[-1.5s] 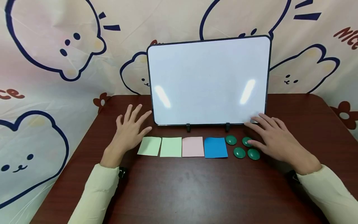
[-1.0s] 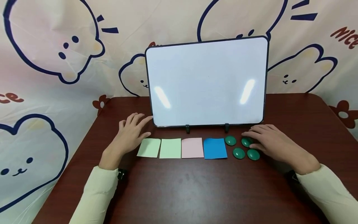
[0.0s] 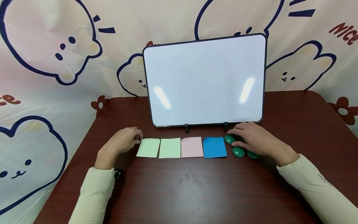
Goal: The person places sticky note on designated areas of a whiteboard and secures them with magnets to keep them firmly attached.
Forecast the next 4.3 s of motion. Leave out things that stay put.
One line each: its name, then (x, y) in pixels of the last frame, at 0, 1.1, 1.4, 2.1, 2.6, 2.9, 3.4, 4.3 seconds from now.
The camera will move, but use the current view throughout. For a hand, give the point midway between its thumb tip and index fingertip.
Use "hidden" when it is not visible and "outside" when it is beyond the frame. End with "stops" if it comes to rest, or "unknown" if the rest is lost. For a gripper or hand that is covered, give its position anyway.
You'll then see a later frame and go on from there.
light green sticky note: (148, 147) (149, 148) (148, 146) (155, 134) (166, 128) (166, 125) (170, 120) (172, 116)
round green magnet: (230, 139) (237, 134) stops
left hand: (137, 141) (139, 141) (138, 139) (144, 128) (154, 122) (155, 119) (158, 113) (160, 109)
right hand: (227, 140) (234, 136) stops

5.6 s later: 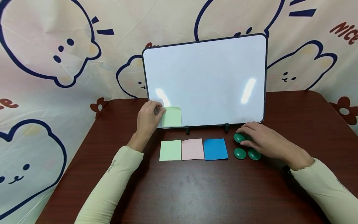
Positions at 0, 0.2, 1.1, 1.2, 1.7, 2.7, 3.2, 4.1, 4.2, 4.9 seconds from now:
round green magnet: (239, 138) (239, 138) (239, 138) (240, 138) (235, 137) (204, 135) (194, 134) (180, 125) (177, 124) (175, 115)
right hand: (235, 139) (235, 139) (236, 139) (236, 139) (231, 138) (200, 137) (189, 136) (175, 126) (173, 124) (170, 116)

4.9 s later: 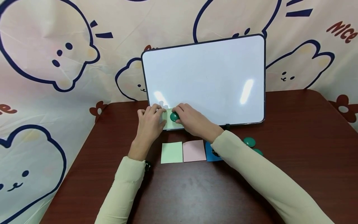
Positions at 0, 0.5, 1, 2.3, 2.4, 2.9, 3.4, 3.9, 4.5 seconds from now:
left hand: (162, 116) (162, 116) (162, 116) (163, 115) (163, 115) (162, 117) (167, 128) (166, 144) (164, 147)
right hand: (171, 117) (169, 112) (167, 111) (175, 115) (177, 119) (185, 133) (203, 135) (223, 133) (242, 138)

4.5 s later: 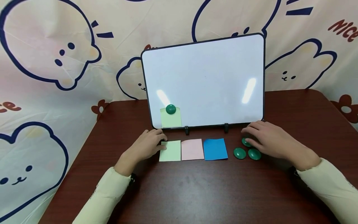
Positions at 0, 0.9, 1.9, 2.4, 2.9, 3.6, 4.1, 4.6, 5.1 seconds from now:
light green sticky note: (170, 151) (170, 150) (167, 144) (170, 136) (175, 135) (175, 130) (180, 128) (187, 124) (188, 123)
round green magnet: (247, 142) (248, 141) (248, 141) (249, 141) (249, 138) (248, 138) (248, 138) (248, 134) (246, 133)
left hand: (162, 145) (163, 147) (161, 135) (160, 129) (162, 129) (164, 123) (169, 120) (174, 118) (176, 117)

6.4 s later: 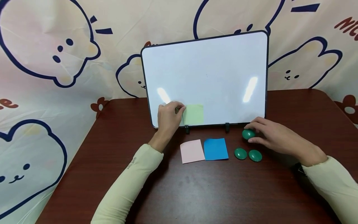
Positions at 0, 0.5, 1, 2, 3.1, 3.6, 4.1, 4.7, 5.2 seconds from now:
round green magnet: (248, 134) (248, 134) (247, 134) (231, 125) (219, 113) (211, 109) (203, 109) (198, 108) (195, 105)
right hand: (244, 136) (244, 136) (242, 137) (228, 127) (215, 115) (208, 112) (199, 110) (193, 109) (190, 106)

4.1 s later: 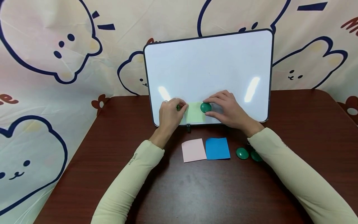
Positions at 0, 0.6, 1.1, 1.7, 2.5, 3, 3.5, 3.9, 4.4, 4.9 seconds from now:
round green magnet: (206, 108) (200, 107) (198, 104) stops
left hand: (183, 105) (183, 105) (183, 105) (183, 105) (183, 104) (182, 105) (180, 115) (184, 125) (185, 138) (184, 143)
right hand: (202, 109) (196, 108) (193, 105) (190, 106) (191, 105) (195, 105) (209, 103) (219, 107) (227, 113) (231, 135)

